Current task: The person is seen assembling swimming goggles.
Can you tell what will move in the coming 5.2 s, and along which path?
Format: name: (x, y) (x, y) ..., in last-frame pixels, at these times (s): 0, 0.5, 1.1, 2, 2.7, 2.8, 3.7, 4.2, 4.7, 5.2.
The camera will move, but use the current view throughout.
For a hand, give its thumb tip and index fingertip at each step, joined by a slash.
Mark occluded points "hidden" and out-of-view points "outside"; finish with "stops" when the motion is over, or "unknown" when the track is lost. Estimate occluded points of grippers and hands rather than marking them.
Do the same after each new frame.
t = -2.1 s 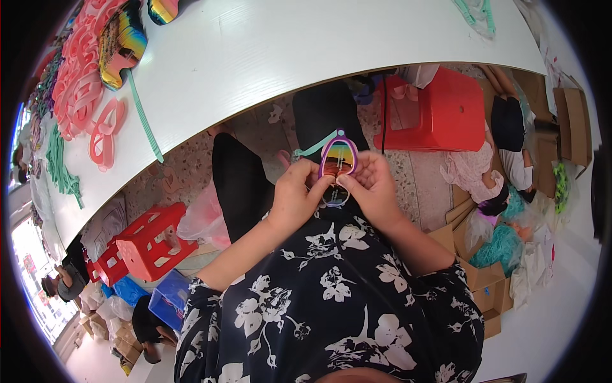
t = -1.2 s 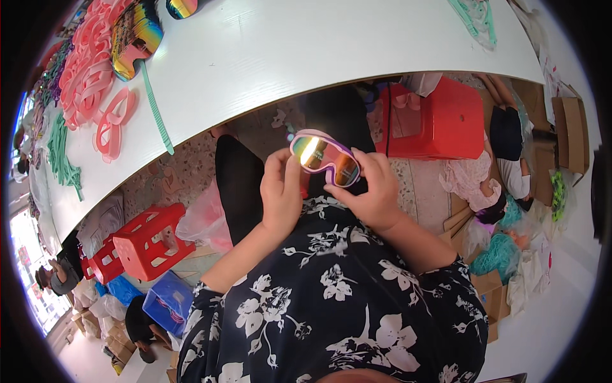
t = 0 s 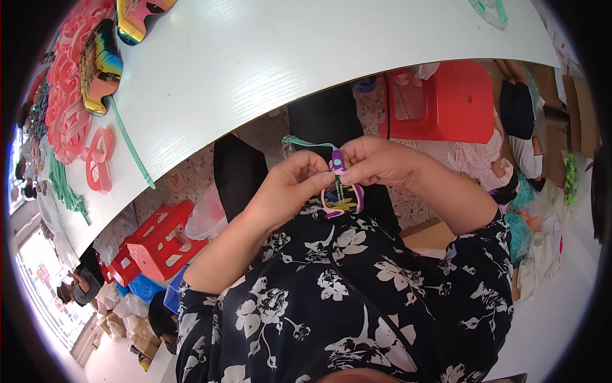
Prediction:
purple swimming goggles with green strap: (340, 187) (335, 190) (334, 179) (319, 181) (311, 187) (311, 189) (319, 199) (315, 201) (321, 194) (317, 192)
left hand: (331, 176)/(328, 174) (330, 180)/(326, 178) (322, 160)/(313, 164) (323, 193)/(303, 182) (309, 189)/(296, 169) (308, 191)/(295, 171) (307, 218)/(301, 207) (317, 219)/(303, 189) (313, 200)/(305, 184) (306, 188)/(300, 178)
right hand: (343, 181)/(343, 173) (341, 187)/(331, 176) (342, 181)/(345, 157) (322, 181)/(318, 154) (326, 206)/(330, 191) (326, 205)/(328, 193) (325, 209)/(326, 184) (322, 211)/(322, 182) (322, 210)/(314, 180) (317, 203)/(312, 179)

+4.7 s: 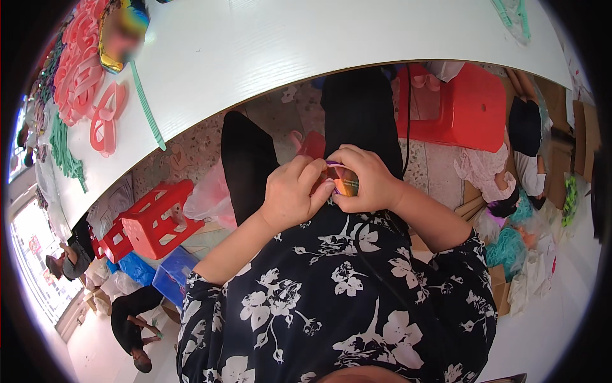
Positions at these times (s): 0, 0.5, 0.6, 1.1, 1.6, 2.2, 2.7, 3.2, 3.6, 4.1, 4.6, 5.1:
purple swimming goggles with green strap: (338, 178) (333, 176) (331, 174) (331, 188) (333, 177) (332, 171) (346, 194) (513, 4) outside hidden hidden hidden
left hand: (330, 183)/(324, 165) (322, 171)/(317, 159) (323, 177)/(315, 158) (322, 209)/(316, 171) (326, 192)/(317, 163) (322, 182)/(317, 153) (317, 197)/(343, 160) (316, 162)/(314, 135) (312, 165)/(309, 146) (316, 177)/(313, 158) (182, 180)/(175, 174) (76, 110)/(73, 109)
right hand: (337, 194)/(332, 162) (332, 187)/(329, 161) (335, 189)/(328, 161) (347, 206)/(339, 165) (337, 187)/(341, 156) (338, 178)/(341, 152) (319, 150)/(306, 132) unknown

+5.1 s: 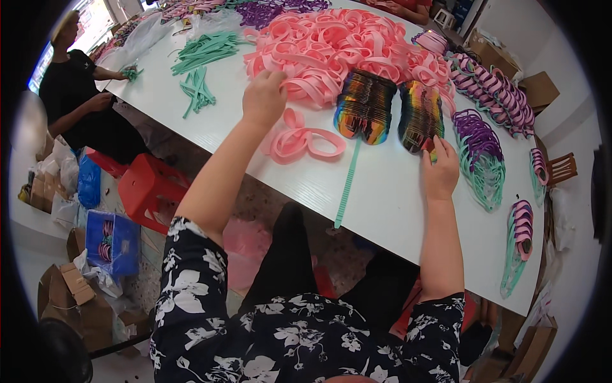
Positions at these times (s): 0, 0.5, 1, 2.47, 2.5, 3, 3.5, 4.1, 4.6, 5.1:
rainbow mirrored lens: (422, 140) (427, 140) (365, 280) (377, 295) (377, 295) (390, 305) (369, 317) (368, 293) (373, 291) (373, 291)
pink goggle gasket: (287, 140) (296, 142) (296, 144) (381, 282) (383, 281) (377, 290) (359, 296) (372, 281) stops
left hand: (289, 86)/(287, 81) (293, 140)/(282, 138) (292, 142)/(281, 135) (376, 275)/(384, 259) (374, 274)/(382, 258) (358, 292)/(366, 286) (361, 278)/(365, 282) (369, 267)/(370, 269) (370, 269)/(370, 271) (373, 272)/(373, 269)
right hand: (428, 153)/(437, 137) (439, 151)/(451, 141) (371, 283)/(381, 269) (380, 306)/(393, 293) (379, 306)/(393, 293) (404, 304)/(400, 287) (374, 321)/(373, 304) (371, 305)/(384, 294) stops

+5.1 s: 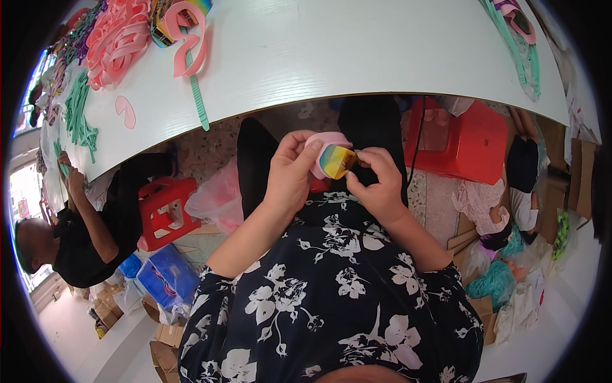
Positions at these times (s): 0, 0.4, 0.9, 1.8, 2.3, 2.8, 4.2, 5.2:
rainbow mirrored lens: (337, 161) (336, 164) (338, 168) (329, 174) (325, 177) (325, 179) (340, 67) (313, 60)
pink goggle gasket: (322, 151) (323, 155) (323, 170) (313, 174) (309, 177) (311, 178) (335, 83) (308, 76)
left hand: (314, 140)/(317, 136) (315, 151)/(322, 142) (326, 179)/(327, 148) (333, 199)/(335, 155) (329, 201)/(331, 161) (328, 204)/(332, 162) (320, 56)/(307, 27) (286, 43)/(284, 20)
right hand: (351, 174)/(358, 154) (351, 176)/(358, 156) (352, 180)/(357, 160) (345, 187)/(347, 166) (341, 189)/(342, 170) (341, 191)/(340, 172) (440, 108)/(448, 98) (432, 72)/(431, 69)

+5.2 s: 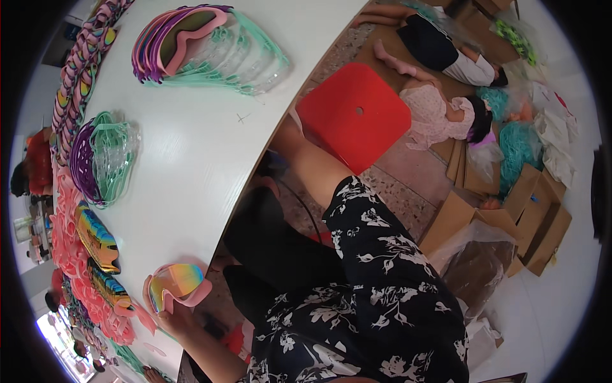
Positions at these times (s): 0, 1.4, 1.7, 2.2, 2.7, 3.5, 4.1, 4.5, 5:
rainbow mirrored lens: (176, 282) (168, 259) (171, 267) (172, 265) (172, 268) (173, 272) (143, 248) stops
pink goggle gasket: (184, 293) (175, 272) (178, 279) (180, 279) (182, 281) (183, 286) (155, 248) (155, 257) (155, 257)
black marker pen: hidden (353, 200) (338, 195) (341, 195) (337, 192) (319, 202) (316, 212) (310, 217) (299, 229)
black marker cap: hidden (351, 194) (336, 189) (339, 189) (334, 186) (318, 181) (312, 189) (302, 195) (298, 203)
left hand: (156, 314)/(147, 275) (144, 295)/(137, 259) (154, 300)/(141, 262) (154, 301)/(142, 261) (158, 303)/(143, 263) (158, 309)/(145, 266) (155, 268)/(136, 260) (168, 272)/(126, 274) (250, 289)/(236, 281)
right hand: (263, 119)/(262, 114) (349, 205)/(350, 200) (337, 199)/(338, 191) (337, 197)/(338, 189) (334, 195)/(332, 189) (320, 187)/(309, 186) (316, 194)/(302, 193) (305, 202)/(295, 200) (295, 213)/(292, 212)

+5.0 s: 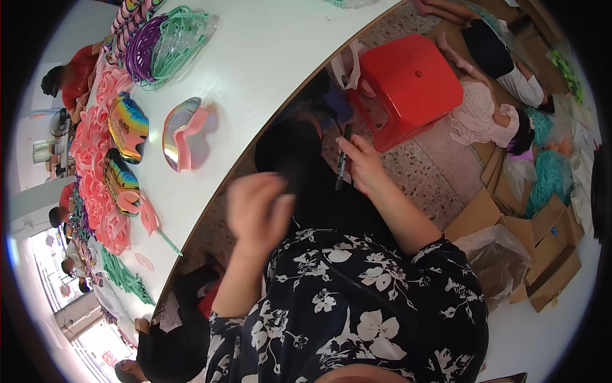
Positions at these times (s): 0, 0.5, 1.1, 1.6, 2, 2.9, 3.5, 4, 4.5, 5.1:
black marker pen: (342, 158) (331, 163) (333, 170) (342, 157) (357, 161) (380, 164) (405, 174) (412, 183) (404, 178) (406, 173)
black marker cap: (348, 132) (342, 142) (347, 145) (351, 147) (369, 150) (392, 155) (419, 172) (420, 182) (461, 176) hidden
left hand: (281, 193)/(270, 177) (332, 175)/(323, 167) (336, 179)/(327, 173) (339, 171)/(335, 166) (353, 173)/(348, 167) (375, 176)/(369, 168) (399, 180)/(396, 174) (408, 188)/(405, 180) (404, 172)/(400, 187) (399, 182)/(397, 157)
right hand: (343, 140)/(339, 140) (334, 145)/(332, 151) (337, 140)/(335, 151) (402, 167)/(403, 169) (415, 237)/(416, 235) (449, 282)/(452, 280) (452, 247)/(454, 251) (429, 172)/(421, 178) (462, 167)/(457, 173) (410, 166)/(402, 172)

